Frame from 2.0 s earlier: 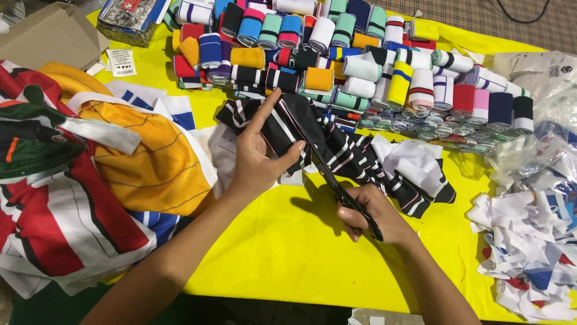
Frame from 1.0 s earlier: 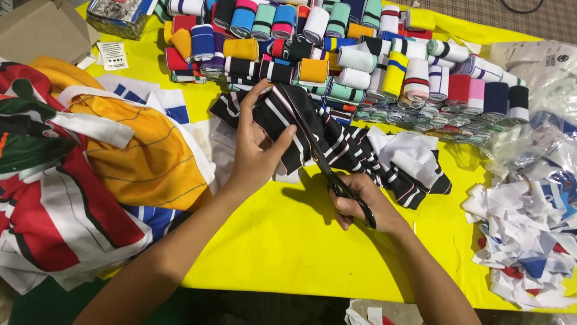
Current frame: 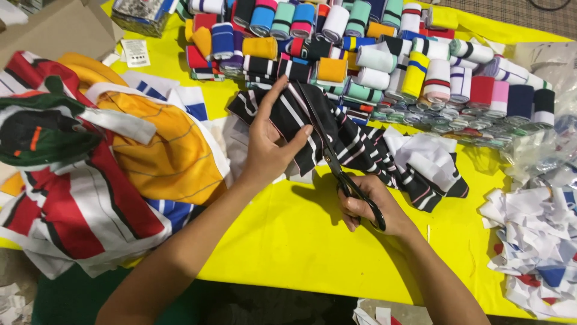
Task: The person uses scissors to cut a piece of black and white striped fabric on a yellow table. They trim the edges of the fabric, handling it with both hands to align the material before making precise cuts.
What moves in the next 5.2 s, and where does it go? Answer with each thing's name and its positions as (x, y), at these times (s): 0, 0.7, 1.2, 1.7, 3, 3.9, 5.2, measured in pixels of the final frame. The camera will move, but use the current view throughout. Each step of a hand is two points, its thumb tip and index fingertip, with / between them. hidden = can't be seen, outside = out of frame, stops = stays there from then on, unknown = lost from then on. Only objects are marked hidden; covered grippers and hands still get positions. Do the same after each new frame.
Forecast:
left hand: (311, 130)/(283, 76) (309, 136)/(284, 78) (312, 140)/(292, 80) (312, 139)/(293, 78) (314, 142)/(294, 78) (302, 121)/(282, 80) (315, 136)/(294, 81)
right hand: (344, 200)/(346, 212) (347, 203)/(351, 216) (347, 205)/(349, 218) (349, 206)/(349, 218) (344, 201)/(347, 217) (348, 202)/(350, 218) (354, 209)/(347, 219)

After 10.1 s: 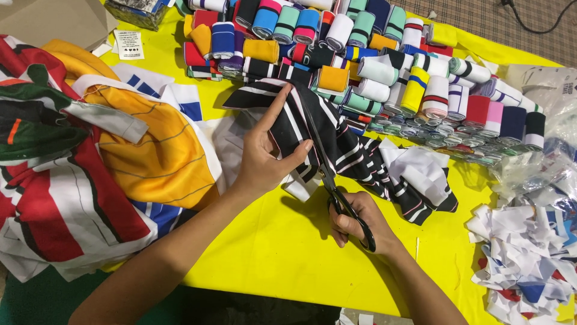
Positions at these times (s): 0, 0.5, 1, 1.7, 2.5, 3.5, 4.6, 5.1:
black and white striped fabric: (313, 130) (316, 128) (326, 128) (329, 129) (325, 127) stops
left hand: (312, 148)/(286, 86) (313, 145)/(290, 83) (324, 142)/(306, 76) (321, 138)/(307, 78) (320, 142)/(306, 80) stops

